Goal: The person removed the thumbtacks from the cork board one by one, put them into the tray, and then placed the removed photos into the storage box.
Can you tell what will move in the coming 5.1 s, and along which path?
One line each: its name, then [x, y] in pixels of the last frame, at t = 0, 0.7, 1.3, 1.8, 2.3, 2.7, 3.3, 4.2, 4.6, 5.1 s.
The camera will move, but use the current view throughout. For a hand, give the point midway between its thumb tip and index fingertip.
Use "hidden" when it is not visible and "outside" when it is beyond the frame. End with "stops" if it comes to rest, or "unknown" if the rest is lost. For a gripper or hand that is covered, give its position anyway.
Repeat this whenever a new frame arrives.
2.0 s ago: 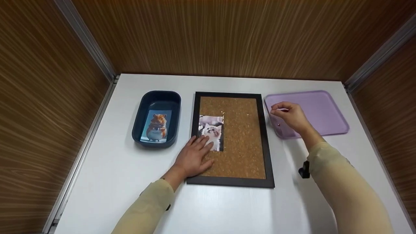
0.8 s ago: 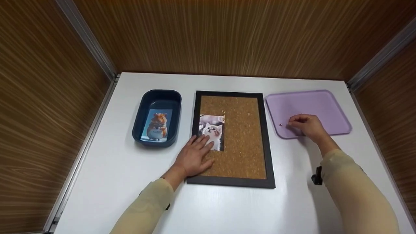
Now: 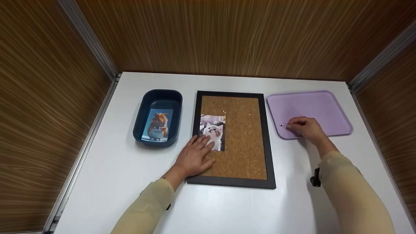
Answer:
right hand: [291, 124] [290, 124] [292, 120] [295, 113] [279, 106] [265, 105] [247, 111] [232, 111] [230, 114] [229, 115]

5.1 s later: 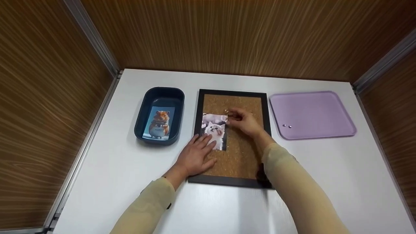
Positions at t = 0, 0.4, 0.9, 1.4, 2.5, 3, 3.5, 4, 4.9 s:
right hand: [231, 114] [230, 115] [230, 116] [230, 114] [230, 121] [230, 127] [230, 130] stops

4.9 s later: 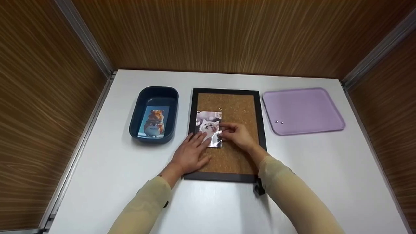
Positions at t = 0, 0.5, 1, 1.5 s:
left hand: [214, 145] [210, 142] [210, 143] [203, 139]

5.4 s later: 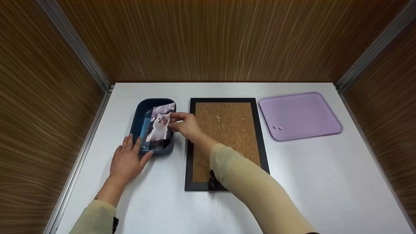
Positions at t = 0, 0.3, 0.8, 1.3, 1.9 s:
kitten photo: [161, 123] [158, 125] [155, 126] [153, 128] [153, 130]
right hand: [173, 119] [171, 121] [168, 121] [165, 123] [164, 125]

